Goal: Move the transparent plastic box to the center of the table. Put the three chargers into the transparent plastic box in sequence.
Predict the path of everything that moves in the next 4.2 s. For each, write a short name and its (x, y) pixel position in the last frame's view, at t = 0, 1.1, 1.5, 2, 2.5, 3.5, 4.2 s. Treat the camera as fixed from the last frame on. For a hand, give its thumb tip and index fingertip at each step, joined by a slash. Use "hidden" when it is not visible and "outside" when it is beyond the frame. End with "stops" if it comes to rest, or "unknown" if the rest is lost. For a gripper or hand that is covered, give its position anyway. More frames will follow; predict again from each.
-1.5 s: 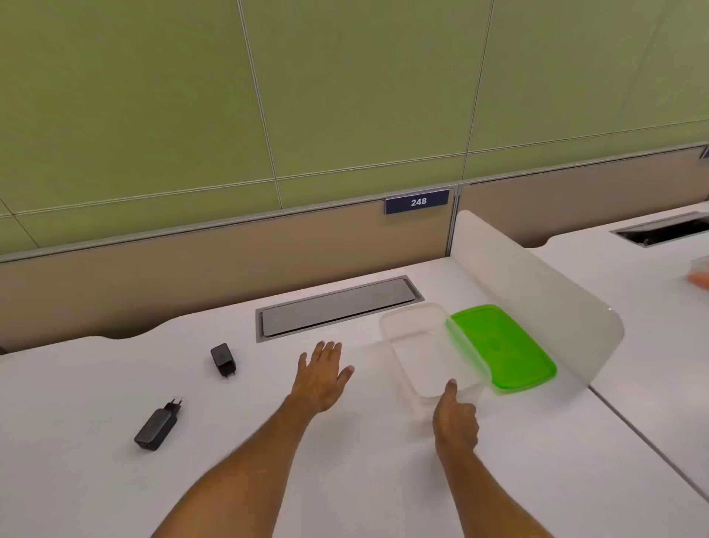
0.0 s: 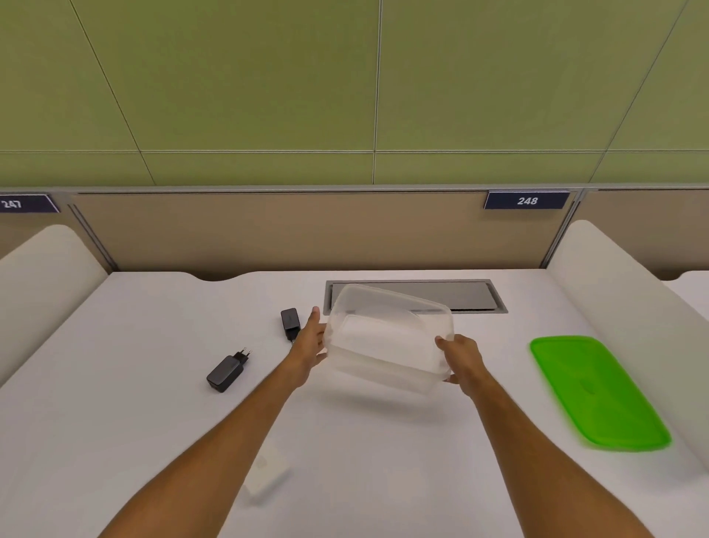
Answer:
transparent plastic box: (388, 337) (377, 361) stops
white charger: (266, 476) (266, 476) (266, 476) (266, 476) (266, 476) (261, 451) (353, 343)
left hand: (317, 310)/(340, 327) (311, 351)/(322, 361) (312, 357)/(317, 367) (284, 379)/(283, 372) (233, 425)/(231, 399) (243, 431)/(239, 405) (240, 432)/(239, 405)
right hand: (438, 341)/(441, 341) (435, 338)/(427, 347) (437, 342)/(428, 350) (407, 323)/(418, 320) (274, 447)/(260, 413) (271, 469)/(258, 422) (356, 368)/(362, 329)

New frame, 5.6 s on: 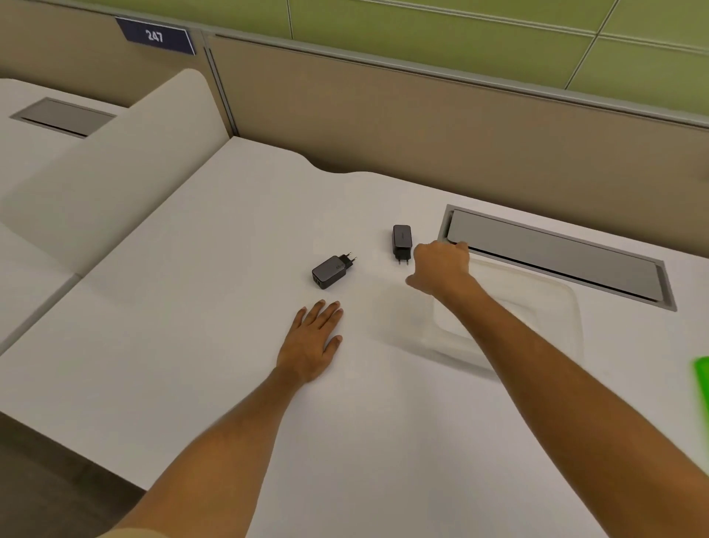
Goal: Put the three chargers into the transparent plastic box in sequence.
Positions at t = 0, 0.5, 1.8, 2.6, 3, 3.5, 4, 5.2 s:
black charger: (330, 271) (323, 275) (369, 243) (466, 302) (451, 320) stops
black charger: (402, 242) (402, 242) (402, 242) (402, 242) (402, 242) (402, 242) (402, 242) (384, 251)
right hand: (418, 275)/(422, 265) (345, 282)/(326, 256) (376, 252)/(385, 234) (466, 312)/(477, 304) (455, 322)/(466, 316) (466, 264)/(474, 265) (414, 246)/(419, 234) (397, 261)/(394, 249)

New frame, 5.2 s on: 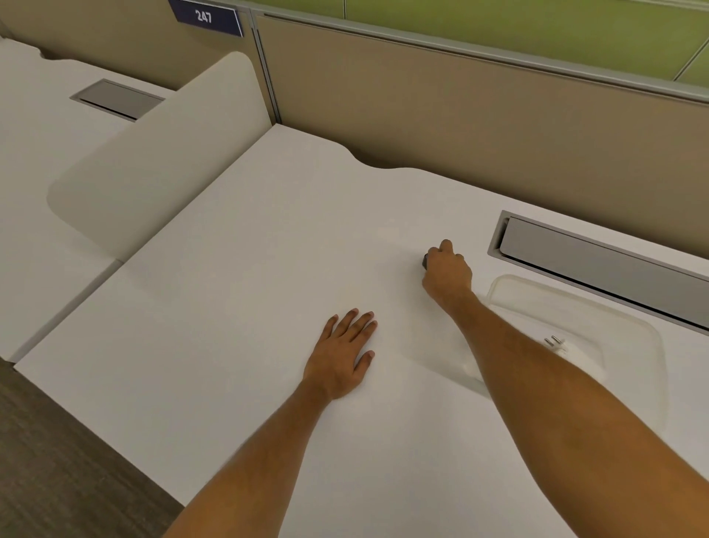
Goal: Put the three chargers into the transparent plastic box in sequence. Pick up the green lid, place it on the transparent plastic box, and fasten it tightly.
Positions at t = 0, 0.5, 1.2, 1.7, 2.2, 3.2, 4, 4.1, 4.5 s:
black charger: (428, 262) (427, 269) (502, 256) (520, 312) (506, 316) (531, 336) stops
left hand: (369, 349)/(371, 318) (370, 350)/(372, 319) (370, 351)/(373, 320) (369, 351)/(372, 320) (370, 351)/(372, 320) (372, 349)/(375, 320) (537, 340)/(543, 310) (588, 362)/(593, 326) outside
right hand: (441, 274)/(438, 260) (434, 281)/(439, 258) (508, 277)/(515, 250) (528, 324)/(528, 303) (514, 326)/(515, 308) (660, 378)/(661, 362) outside outside outside

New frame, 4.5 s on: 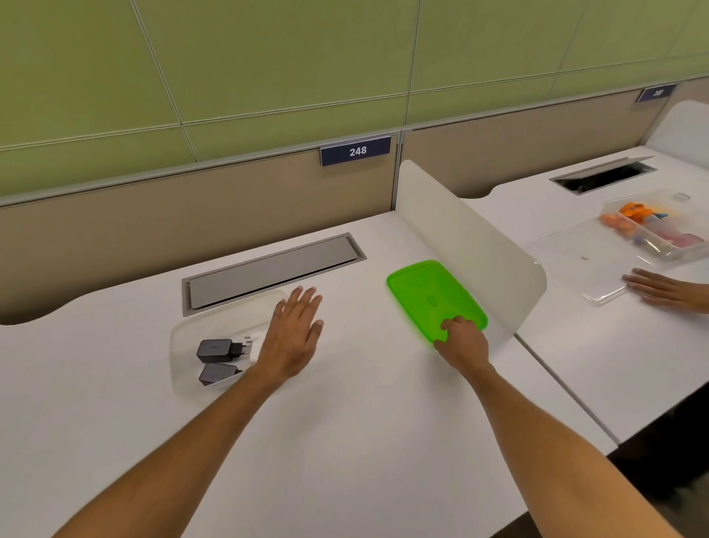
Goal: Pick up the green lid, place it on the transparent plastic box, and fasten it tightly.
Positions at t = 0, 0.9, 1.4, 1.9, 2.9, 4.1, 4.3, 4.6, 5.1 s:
green plastic lid: (434, 298) (429, 285) (359, 271) (283, 292) (245, 341) (243, 348) (242, 350) (243, 349) (247, 347)
left hand: (317, 319)/(318, 295) (356, 314)/(357, 290) (305, 289)/(290, 272) (219, 314)/(203, 298) (182, 357)/(167, 351) (175, 335)/(177, 333) (172, 324)/(180, 330) stops
right hand: (441, 343)/(444, 329) (436, 305)/(437, 305) (416, 224)/(407, 233) (327, 235)/(327, 238) (269, 310)/(288, 288) (282, 297)/(295, 313) (281, 299)/(296, 311) (280, 298)/(294, 304) (271, 283)/(284, 295)

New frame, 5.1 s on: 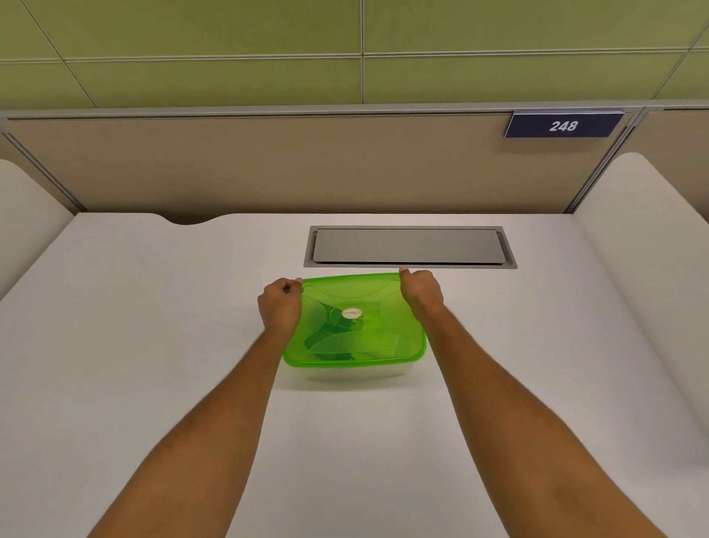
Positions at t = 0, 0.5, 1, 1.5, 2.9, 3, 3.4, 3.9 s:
left hand: (296, 279)/(300, 288) (297, 279)/(301, 286) (294, 280)/(300, 284) (295, 279)/(301, 286) (295, 316)/(298, 321) (291, 315)/(296, 321) (275, 320)/(282, 346) (310, 344)/(306, 356)
right hand: (403, 266)/(410, 282) (404, 264)/(408, 280) (399, 265)/(405, 283) (405, 268)/(405, 287) (426, 311)/(427, 333) (426, 310)/(429, 331) (462, 281)/(462, 307) (422, 329)/(440, 342)

